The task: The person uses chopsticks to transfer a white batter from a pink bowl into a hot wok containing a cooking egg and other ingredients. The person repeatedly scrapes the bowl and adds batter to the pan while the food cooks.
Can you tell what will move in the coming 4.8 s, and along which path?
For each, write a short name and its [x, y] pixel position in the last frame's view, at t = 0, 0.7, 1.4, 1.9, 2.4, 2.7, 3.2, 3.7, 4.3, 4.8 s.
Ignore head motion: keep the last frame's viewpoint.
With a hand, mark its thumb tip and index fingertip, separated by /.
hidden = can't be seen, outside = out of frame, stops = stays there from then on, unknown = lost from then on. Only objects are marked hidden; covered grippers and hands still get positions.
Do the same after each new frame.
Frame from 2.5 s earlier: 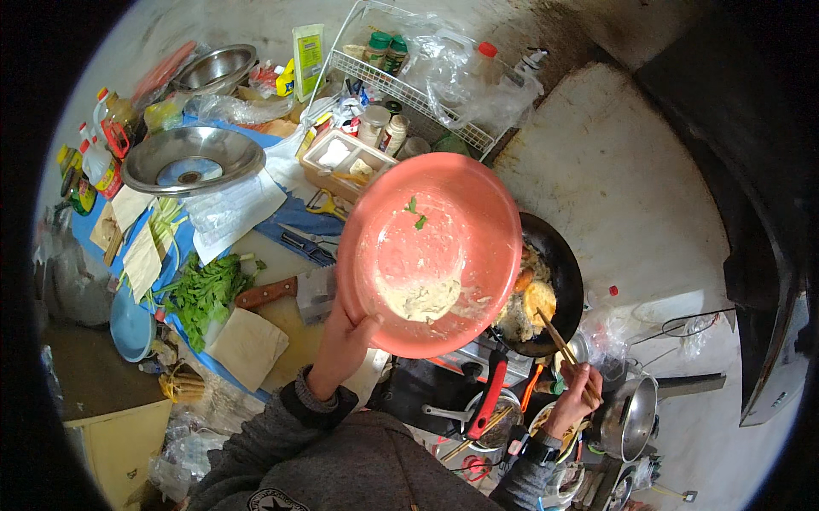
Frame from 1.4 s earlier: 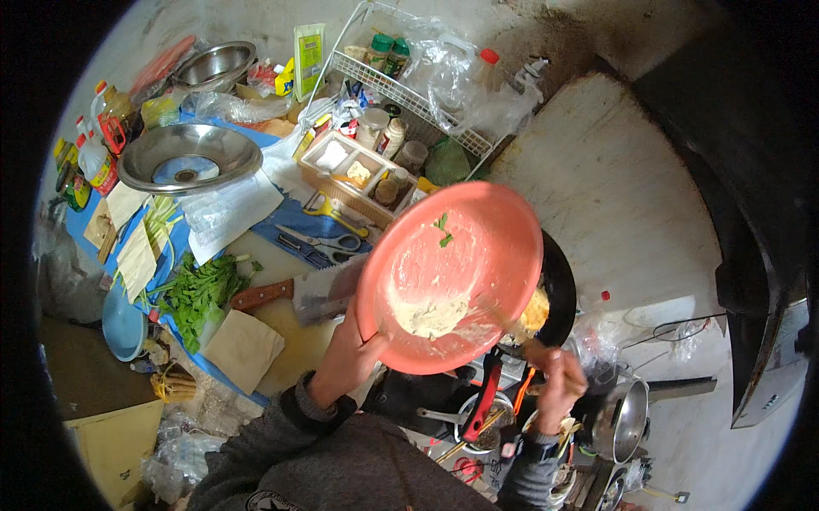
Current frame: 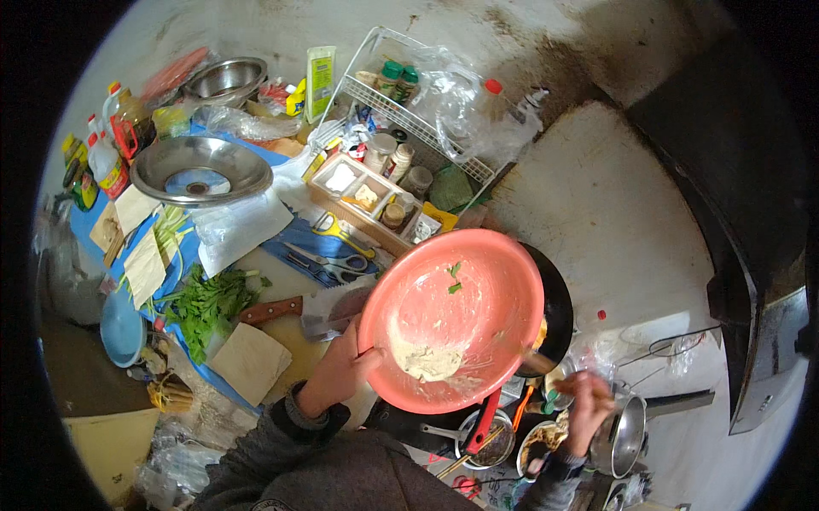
pink plastic bowl: [450, 321] [441, 348] [458, 337] [459, 338] [457, 320] [458, 315] [454, 312] [445, 304] stops
pair of wooden chopsticks: [558, 381] [552, 356] [541, 349] [515, 378] [503, 406] [480, 415] [488, 421] [483, 442] [539, 394] [497, 418]
left hand: [377, 351]/[380, 310] [369, 354]/[378, 332] [378, 356]/[387, 334] [382, 352]/[390, 339] [383, 349]/[385, 331] [382, 350]/[382, 320] [381, 349]/[381, 323] [378, 347]/[376, 314] stops
right hand: [582, 372]/[571, 379] [577, 349]/[571, 350] [555, 372]/[557, 370] [525, 388]/[530, 385] [518, 414]/[516, 412] [498, 423]/[498, 420] [504, 434]/[505, 429] [508, 454]/[513, 447] [555, 416]/[548, 415] [523, 429]/[517, 428]

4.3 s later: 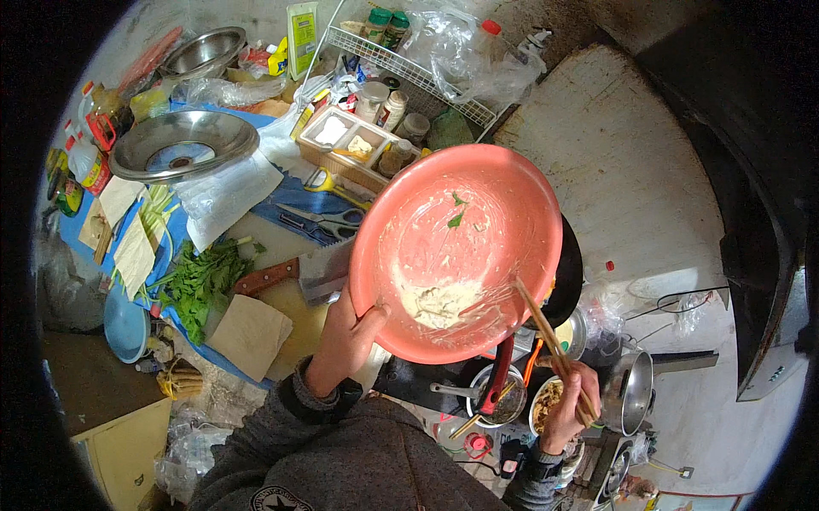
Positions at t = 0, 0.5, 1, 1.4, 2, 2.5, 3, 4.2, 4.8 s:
pink plastic bowl: [454, 253] [457, 252] [461, 255] [462, 258] [464, 266] [461, 260] [460, 258] [387, 216] [396, 219]
pair of wooden chopsticks: [555, 349] [513, 376] [514, 364] [514, 362] [501, 373] [523, 376] [526, 374] [556, 325] [559, 320]
left hand: [384, 306]/[378, 274] [386, 308]/[377, 271] [390, 309]/[383, 273] [388, 311]/[381, 272] [392, 315]/[388, 274] [391, 309]/[385, 273] [389, 304]/[383, 269] [325, 273]/[323, 251] [335, 276]/[334, 252]
right hand: [572, 373]/[565, 372] [540, 387]/[534, 386] [530, 379]/[528, 374] [549, 381]/[543, 378] [531, 375]/[523, 376] [567, 385]/[554, 386] [557, 381]/[551, 379] [569, 322]/[563, 324] [575, 322]/[570, 322]

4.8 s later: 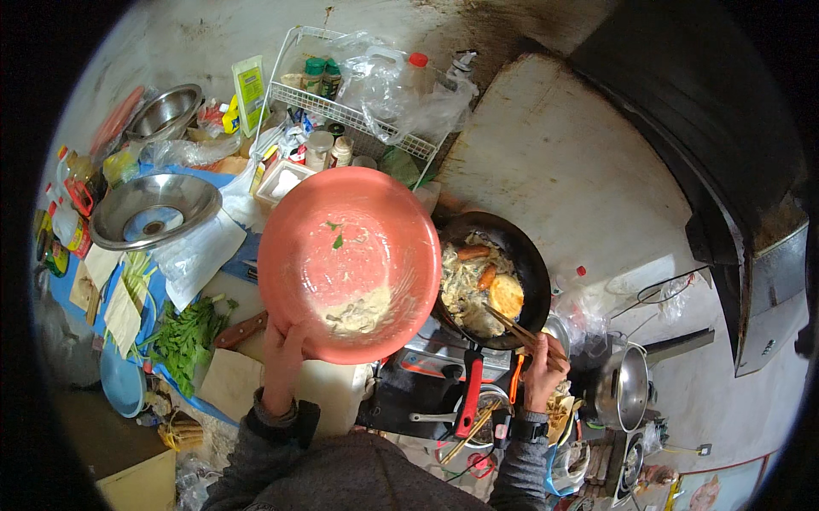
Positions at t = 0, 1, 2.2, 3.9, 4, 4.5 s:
pink plastic bowl: [349, 264] [405, 286] [406, 290] [384, 277] [381, 275] [347, 259]
pair of wooden chopsticks: [526, 337] [449, 374] [462, 369] [488, 381] [490, 378] [545, 362]
left hand: [300, 325]/[297, 302] [348, 345]/[337, 308] [352, 344]/[340, 308] [334, 339]/[325, 306] [330, 337]/[321, 306] [301, 326]/[292, 300]
right hand: [543, 336]/[538, 337] [474, 375]/[472, 373] [511, 370]/[504, 373] [528, 377]/[520, 379] [533, 378]/[525, 379] [567, 362]/[559, 361]

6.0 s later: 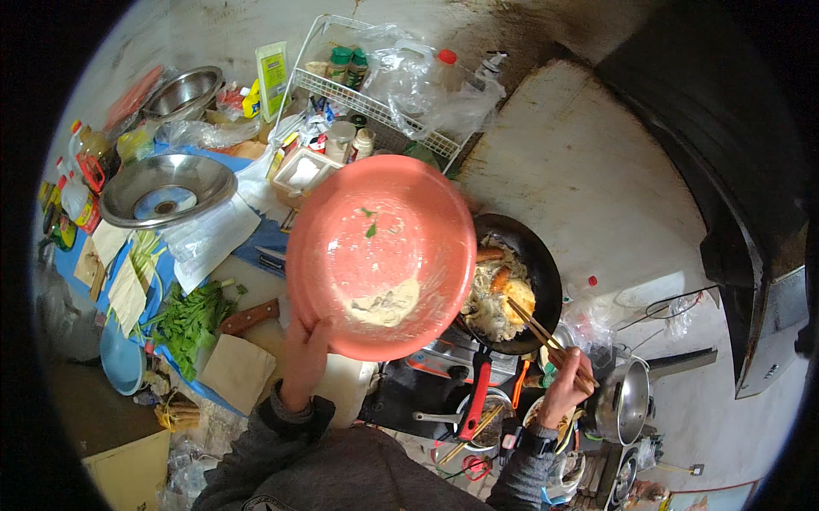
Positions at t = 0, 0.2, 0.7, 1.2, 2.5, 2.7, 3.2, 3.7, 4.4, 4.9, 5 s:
pink plastic bowl: [380, 257] [395, 266] [388, 264] [392, 267] [425, 289] [430, 293] [426, 290] [429, 295] [410, 278] [396, 272] [388, 268]
pair of wooden chopsticks: [552, 344] [557, 348] [519, 318] [523, 323] [479, 360] [474, 362] [485, 378] [483, 375] [495, 392] [504, 390] [517, 385]
left hand: [325, 321]/[321, 297] [337, 326]/[334, 302] [331, 326]/[328, 301] [332, 326]/[329, 303] [360, 344]/[351, 304] [363, 347]/[355, 305] [360, 345]/[352, 307] [363, 347]/[355, 306] [350, 337]/[343, 306] [336, 333]/[331, 303] [331, 331]/[325, 303]
right hand: [575, 351]/[568, 348] [580, 356]/[571, 352] [536, 317]/[533, 320] [540, 325]/[537, 326] [522, 363]/[512, 361] [513, 363]/[505, 362] [522, 377]/[514, 376] [521, 376]/[514, 376] [542, 389]/[532, 389] [554, 392]/[544, 392] [564, 391]/[554, 392]

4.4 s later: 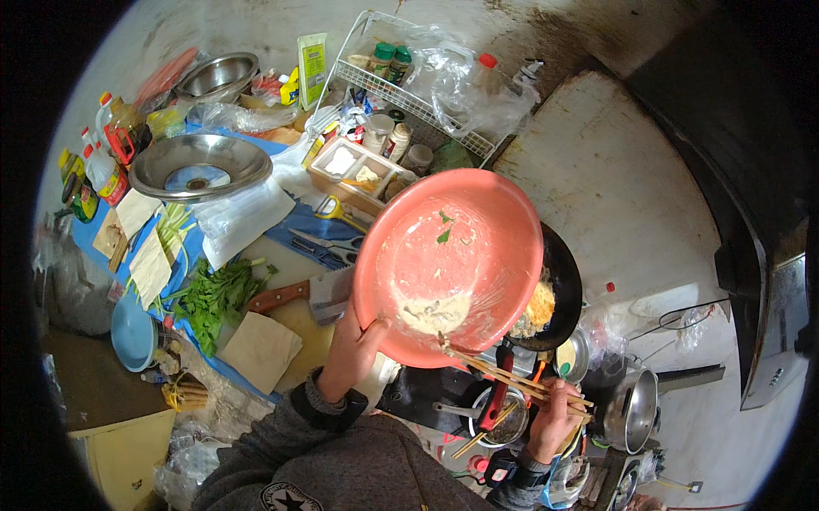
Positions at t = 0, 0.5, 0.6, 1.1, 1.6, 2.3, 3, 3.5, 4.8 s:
pink plastic bowl: [447, 267] [433, 260] [424, 257] [406, 245] [405, 243] [450, 266] [443, 262] [440, 262] [403, 244]
pair of wooden chopsticks: [518, 383] [527, 382] [538, 378] [561, 328] [556, 316] [513, 346] [525, 363] [538, 365] [558, 309]
left hand: [384, 320]/[378, 290] [370, 316]/[367, 287] [365, 313]/[360, 287] [350, 302]/[343, 278] [350, 302]/[342, 277] [390, 319]/[379, 286] [384, 317]/[374, 286] [381, 317]/[375, 287] [347, 304]/[341, 279]
right hand: [563, 383]/[553, 383] [573, 386]/[564, 387] [583, 386]/[573, 387] [581, 325]/[572, 328] [579, 313]/[572, 313] [547, 342]/[539, 342] [557, 363]/[550, 365] [570, 369]/[561, 371] [572, 308]/[568, 310]

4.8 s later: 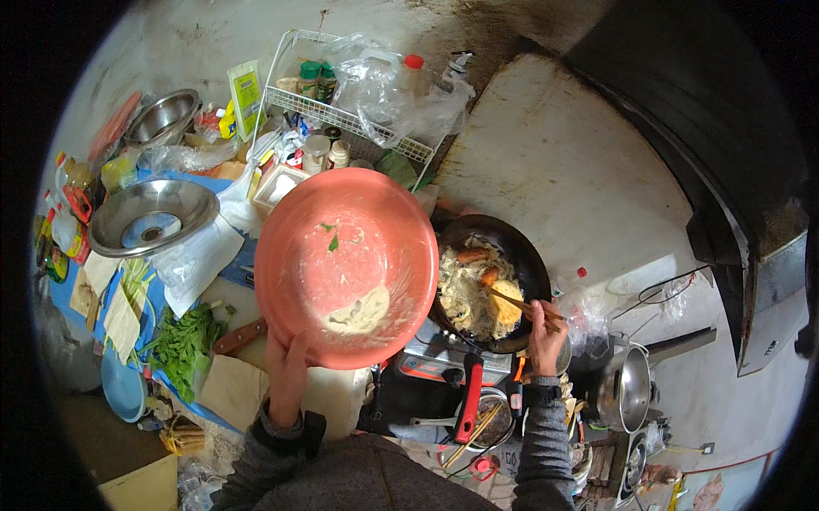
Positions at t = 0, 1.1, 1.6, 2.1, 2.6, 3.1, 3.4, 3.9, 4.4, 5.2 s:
pink plastic bowl: [347, 267] [383, 283] [387, 285] [374, 279] [339, 267] [339, 267] [343, 267] [384, 282] [390, 289] [371, 281]
pair of wooden chopsticks: [522, 307] [453, 362] [464, 359] [484, 371] [533, 338] [520, 340] [528, 342] [468, 359] [471, 357] [510, 365]
left hand: [300, 335]/[292, 311] [332, 349]/[318, 312] [335, 349]/[321, 314] [322, 346]/[315, 317] [297, 335]/[290, 312] [295, 333]/[288, 311] [299, 334]/[292, 311] [330, 348]/[318, 316] [336, 352]/[326, 315] [324, 343]/[318, 319]
right hand: [537, 304]/[534, 306] [484, 360]/[480, 360] [502, 355]/[495, 357] [524, 370]/[517, 369] [557, 338]/[550, 338] [530, 336]/[530, 339] [541, 344]/[540, 345] [507, 361]/[500, 361] [515, 359]/[506, 359] [552, 370]/[543, 370]

